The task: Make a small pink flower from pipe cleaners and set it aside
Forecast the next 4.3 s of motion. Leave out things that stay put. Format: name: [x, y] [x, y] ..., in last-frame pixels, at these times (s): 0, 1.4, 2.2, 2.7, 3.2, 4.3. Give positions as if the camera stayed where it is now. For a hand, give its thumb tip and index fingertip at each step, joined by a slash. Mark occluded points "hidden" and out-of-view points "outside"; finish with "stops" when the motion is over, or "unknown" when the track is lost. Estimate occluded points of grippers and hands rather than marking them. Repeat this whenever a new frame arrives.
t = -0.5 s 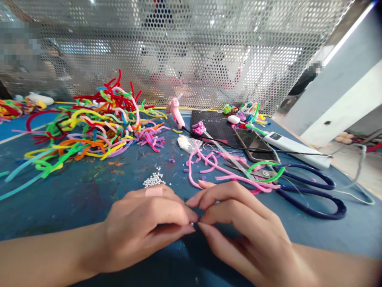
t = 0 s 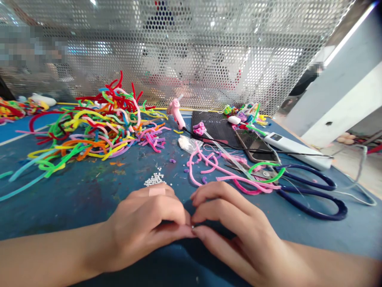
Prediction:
small white pearl bead: [193, 227] hidden hidden hidden hidden [212, 209]
left hand: [189, 229]/[183, 238] [180, 202]/[170, 196] [186, 165]/[184, 164] [186, 164]/[183, 166] [207, 213]/[193, 189] [198, 221]/[199, 181]
right hand: [199, 232]/[194, 226] [195, 219]/[195, 211] [207, 208]/[206, 216] [206, 216]/[205, 223] [224, 220]/[224, 225] [223, 228]/[226, 240]

